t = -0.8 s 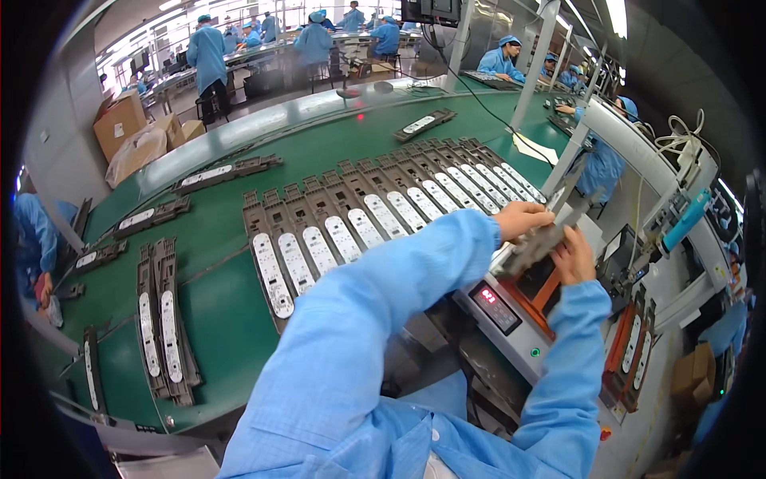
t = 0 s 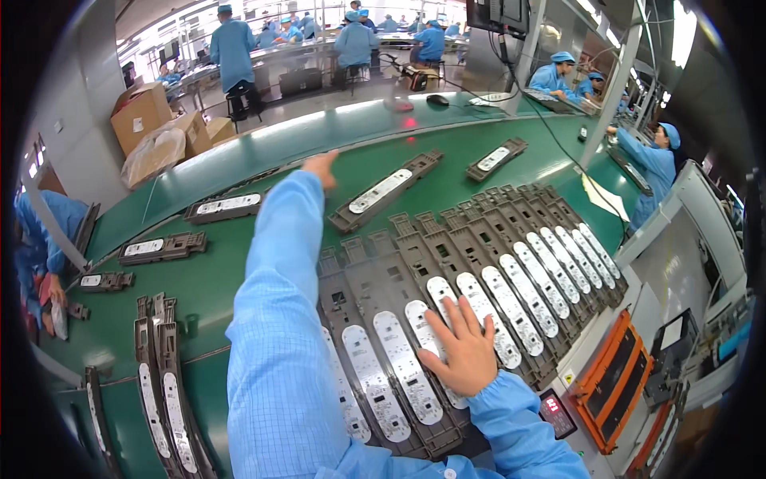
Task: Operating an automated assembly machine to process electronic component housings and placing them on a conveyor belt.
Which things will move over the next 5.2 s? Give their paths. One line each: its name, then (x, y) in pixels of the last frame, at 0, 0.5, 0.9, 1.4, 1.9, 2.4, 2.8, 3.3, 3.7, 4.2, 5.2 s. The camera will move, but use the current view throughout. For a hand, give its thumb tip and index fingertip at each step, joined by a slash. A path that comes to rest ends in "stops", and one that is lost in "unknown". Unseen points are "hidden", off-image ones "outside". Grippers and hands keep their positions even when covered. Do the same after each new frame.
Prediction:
gray housing with white plate: (233, 204) (279, 160) hidden (626, 344) (601, 319) (598, 329) (633, 395) stops
gray housing with white plate: (236, 212) (282, 167) hidden (636, 357) (620, 357) (617, 360) (630, 366) (643, 419) stops
left hand: (343, 192)/(345, 156) (303, 168)/(308, 139) (616, 276)/(633, 162) (599, 345)/(608, 304) (580, 331)/(579, 309) (578, 339)/(583, 315) (567, 400)/(574, 390) (547, 402)/(569, 384) (615, 353)/(616, 333) (281, 262)/(267, 233) (182, 305)/(183, 289)
right hand: (425, 354)/(436, 315) (420, 345)/(432, 305) (512, 320)/(593, 260) (623, 316)/(636, 305) (600, 321)/(613, 330) (595, 327)/(605, 335) (602, 335)/(618, 320) (615, 319)/(632, 298) (639, 331)/(648, 302) (450, 328)/(450, 292) (386, 359)/(375, 328)

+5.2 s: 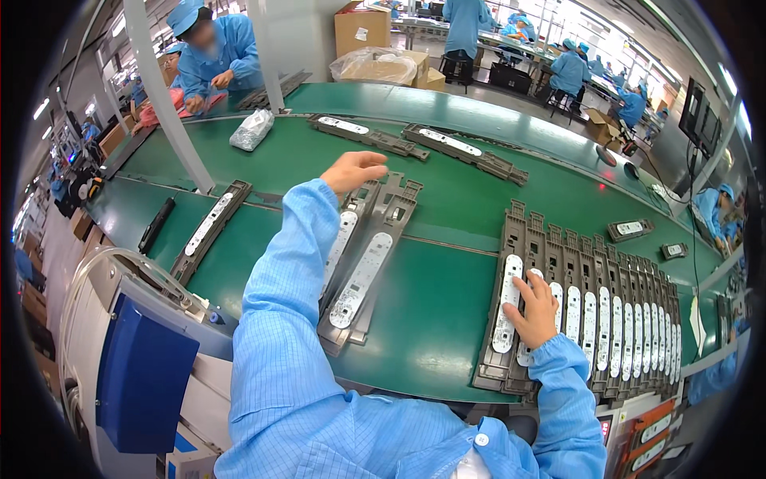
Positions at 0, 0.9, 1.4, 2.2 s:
left hand: (385, 170)/(384, 162) (580, 383)/(596, 371) (576, 417)/(595, 422) (598, 471)/(619, 451)
right hand: (508, 310)/(517, 282) (543, 336)/(558, 323) (572, 397)/(581, 391) (592, 478)/outside

